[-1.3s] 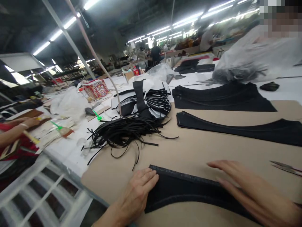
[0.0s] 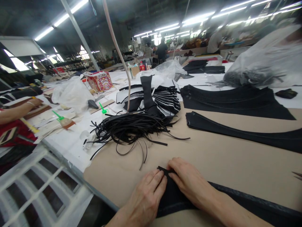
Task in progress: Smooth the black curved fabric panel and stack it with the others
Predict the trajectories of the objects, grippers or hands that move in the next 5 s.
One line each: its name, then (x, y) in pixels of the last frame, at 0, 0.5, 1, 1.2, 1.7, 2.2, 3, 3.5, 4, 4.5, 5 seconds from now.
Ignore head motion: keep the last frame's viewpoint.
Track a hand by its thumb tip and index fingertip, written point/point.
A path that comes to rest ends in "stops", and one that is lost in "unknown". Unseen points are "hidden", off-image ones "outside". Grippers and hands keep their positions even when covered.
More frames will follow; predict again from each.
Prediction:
black curved fabric panel: (215, 197) (214, 196) (214, 194) (213, 194) (213, 193) (235, 204) (239, 206) (250, 208) (258, 211) (262, 214) (266, 215)
left hand: (159, 187)/(168, 174) (159, 184)/(166, 171) (156, 183)/(164, 170) (154, 183)/(164, 171) (152, 182)/(165, 170) (162, 172)/(171, 173) (173, 171)/(183, 178) (172, 178)/(186, 172) (173, 179)/(191, 175) (181, 183)/(201, 178) (191, 184)/(206, 184)
right hand: (173, 169)/(169, 170) (176, 172)/(168, 174) (178, 177)/(166, 172) (178, 175)/(163, 169) (176, 177)/(156, 162) (183, 176)/(179, 172) (195, 176)/(191, 181) (206, 182)/(200, 187) (222, 189)/(216, 193) (237, 196)/(233, 200) (261, 205)/(260, 211)

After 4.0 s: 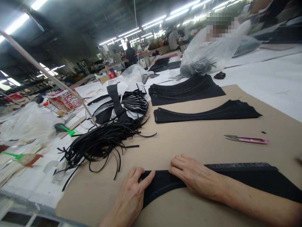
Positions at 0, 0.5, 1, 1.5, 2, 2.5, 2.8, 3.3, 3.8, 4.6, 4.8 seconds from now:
black curved fabric panel: (201, 175) (204, 176) (205, 176) (207, 179) (208, 179) (206, 180) (204, 181) (197, 179) (195, 179) (196, 178) (196, 180)
left hand: (142, 177)/(156, 167) (150, 177)/(164, 166) (155, 175)/(167, 169) (194, 167)/(200, 166) (193, 165)/(199, 170) (191, 161)/(197, 168) (190, 159)/(197, 164) (188, 193)/(196, 174) (196, 195)/(196, 177) (195, 190)/(196, 172) (196, 192)/(196, 173)
right hand: (179, 168)/(175, 174) (188, 170)/(187, 174) (202, 169)/(203, 175) (212, 169)/(206, 165) (220, 174)/(211, 174) (217, 174)/(206, 172) (207, 168)/(205, 172) (208, 173)/(203, 176) (205, 172)/(201, 176) (203, 170)/(201, 175) (204, 172)/(203, 178)

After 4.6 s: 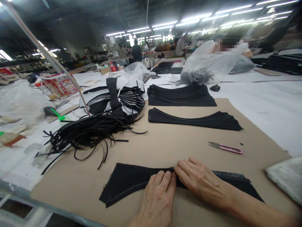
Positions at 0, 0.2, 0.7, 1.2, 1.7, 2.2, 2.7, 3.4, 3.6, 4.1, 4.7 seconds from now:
left hand: (172, 185)/(176, 169) (173, 187)/(176, 171) (174, 191)/(176, 173) (172, 192)/(175, 175) (145, 182)/(154, 167) (155, 178)/(165, 167) (158, 178)/(167, 166) (151, 167)/(158, 166) (151, 169)/(158, 164) (149, 172)/(159, 163) (148, 175)/(160, 163)
right hand: (182, 168)/(180, 173) (183, 170)/(181, 176) (183, 172)/(178, 173) (182, 172)/(179, 175) (184, 174)/(178, 175) (186, 176)/(175, 169) (182, 167)/(175, 161) (176, 165)/(179, 167) (178, 166)/(181, 170) (182, 168)/(182, 170) (189, 169)/(189, 175)

